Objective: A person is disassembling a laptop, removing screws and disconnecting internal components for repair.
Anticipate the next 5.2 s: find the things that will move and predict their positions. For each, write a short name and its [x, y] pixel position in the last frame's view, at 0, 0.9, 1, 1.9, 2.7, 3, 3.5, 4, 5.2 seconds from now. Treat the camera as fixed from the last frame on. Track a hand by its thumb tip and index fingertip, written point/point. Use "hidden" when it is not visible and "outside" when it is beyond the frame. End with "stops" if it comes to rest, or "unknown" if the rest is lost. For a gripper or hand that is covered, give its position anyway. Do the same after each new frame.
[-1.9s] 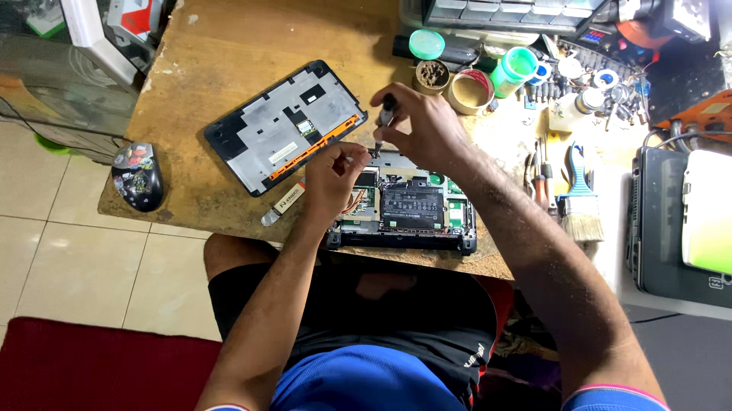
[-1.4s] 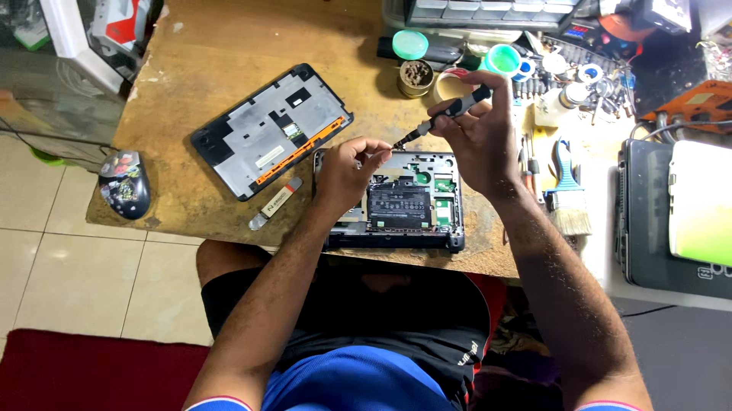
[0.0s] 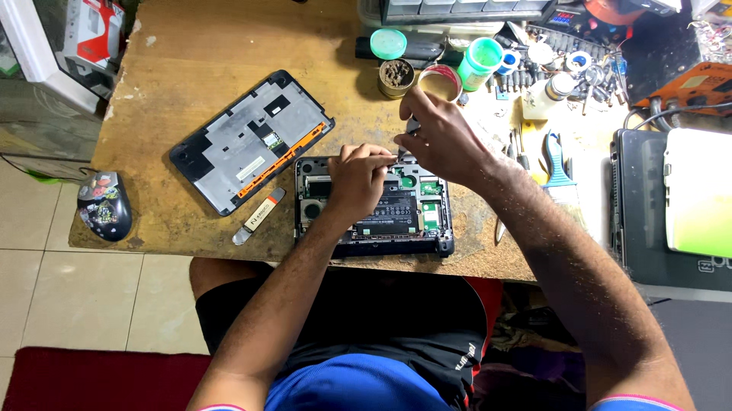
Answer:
black and silver precision screwdriver: [411, 128] [403, 148] [403, 150] [408, 141] [442, 111] [475, 125] [506, 132] [502, 127] [458, 122]
left hand: [382, 169]/[395, 162] [408, 145]/[406, 113] [403, 155]/[394, 107] [287, 180]/[296, 172] [250, 176]/[244, 180] [343, 150]/[343, 160] [446, 150]/[443, 153] [440, 147]/[438, 152] [452, 152]/[449, 137]
right hand: [404, 135]/[400, 113] [402, 133]/[381, 101] [400, 126]/[397, 115] [404, 143]/[392, 120] [440, 122]/[453, 74] [472, 119]/[507, 85] [503, 124]/[541, 101] [497, 120]/[534, 95] [435, 128]/[453, 115]

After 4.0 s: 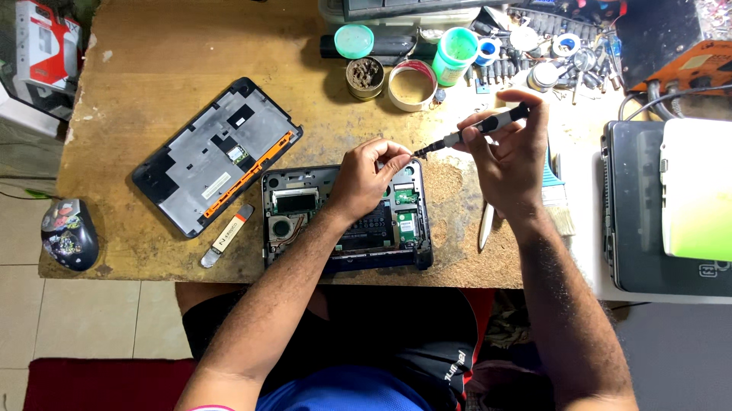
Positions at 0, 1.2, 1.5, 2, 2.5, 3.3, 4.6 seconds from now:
black and silver precision screwdriver: [472, 131] [426, 127] [423, 137] [424, 134] [425, 135] [425, 136] [434, 126]
small wireless card with white label: [237, 154] [237, 154] [237, 154] [237, 154] [237, 154] [237, 154] [357, 174]
left hand: [410, 154]/[409, 159] [426, 157]/[421, 141] [433, 151]/[423, 139] [431, 142]/[410, 91] [434, 148]/[430, 138] [297, 184]/[312, 165] [361, 175]/[363, 161]
right hand: [466, 124]/[505, 94] [401, 135]/[420, 119] [435, 141]/[405, 132] [404, 134]/[408, 114] [425, 137]/[397, 98] [414, 133]/[409, 114] [422, 142]/[415, 99]

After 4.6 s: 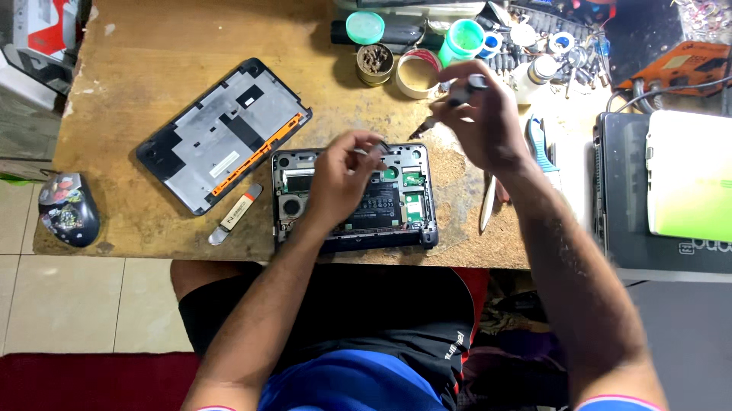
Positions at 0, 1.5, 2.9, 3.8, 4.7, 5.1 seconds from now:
black and silver precision screwdriver: [448, 105] [486, 185] [438, 176] [504, 155] [444, 148] [446, 155]
small wireless card with white label: [373, 150] [414, 184] [412, 173] stops
left hand: [377, 150]/[378, 139] [407, 188]/[405, 184] [409, 174]/[409, 166] [395, 180]/[395, 175] [203, 162]/[208, 166] [200, 179]/[203, 176]
right hand: [435, 121]/[432, 78] [426, 184]/[430, 190] [422, 174]/[424, 171] [495, 130]/[488, 118] [448, 151]/[454, 137] [451, 159]/[456, 147]

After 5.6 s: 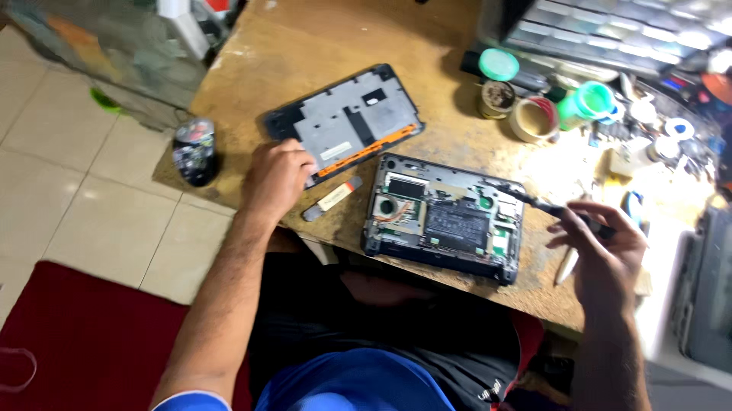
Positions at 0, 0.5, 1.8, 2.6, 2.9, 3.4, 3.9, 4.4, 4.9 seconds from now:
black and silver precision screwdriver: [557, 211] [579, 216] [561, 213] [542, 208] [535, 206] [522, 208] [523, 209] [567, 205] [582, 212]
left hand: [310, 167]/[311, 170] [421, 193]/[423, 202] [507, 196]/[515, 179] [495, 195]/[507, 178] [489, 195]/[503, 175] [316, 150]/[323, 147] [310, 163]/[318, 159] [299, 158]/[304, 153] [330, 163]/[328, 165]
right hand: [565, 214]/[570, 205] [578, 219]/[622, 200] [555, 212]/[576, 197] [544, 210]/[539, 188] [531, 208]/[532, 193] [529, 207]/[511, 185] [526, 208]/[523, 192] [553, 205]/[574, 191] [568, 224]/[621, 196]

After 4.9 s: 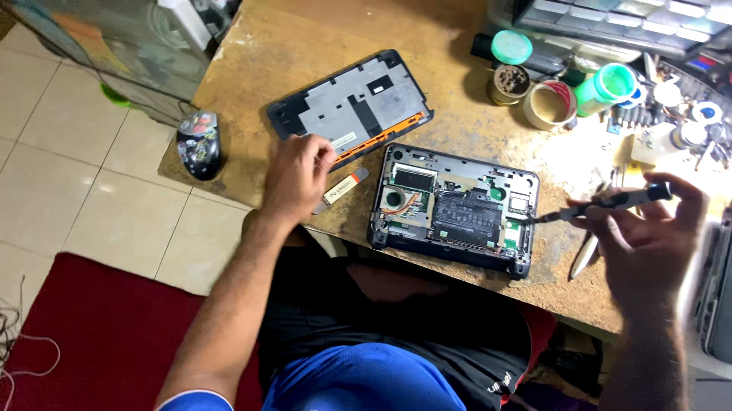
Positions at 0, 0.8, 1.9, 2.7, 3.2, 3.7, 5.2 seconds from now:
black and silver precision screwdriver: [600, 204] [620, 245] [616, 227] [575, 208] [561, 207] [550, 209] [554, 211]
left hand: [336, 155]/[334, 157] [527, 218]/[522, 217] [530, 187]/[530, 169] [519, 197]/[530, 174] [514, 198]/[527, 177] [512, 199]/[529, 182] [512, 210]/[513, 206]
right hand: [585, 217]/[643, 187] [614, 246]/[671, 248] [610, 223]/[648, 220] [570, 207]/[579, 195] [559, 202]/[562, 194] [567, 202]/[560, 191] [530, 214]/[532, 207]

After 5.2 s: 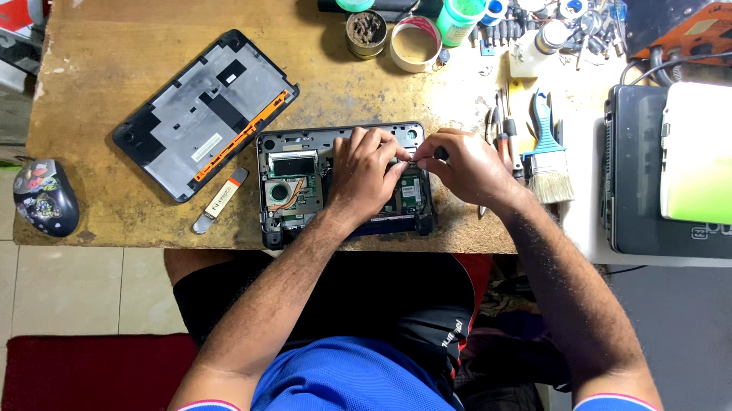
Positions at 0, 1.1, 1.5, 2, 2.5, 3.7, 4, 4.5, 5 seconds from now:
black and silver precision screwdriver: [440, 153] [438, 149] [437, 151] [438, 145] [445, 146] [435, 148] [433, 146] stops
right hand: [419, 163]/[421, 156] [415, 163]/[424, 165] [416, 162]/[422, 164] [415, 166]/[422, 162] [423, 164]/[421, 157] [410, 166]/[415, 164] stops

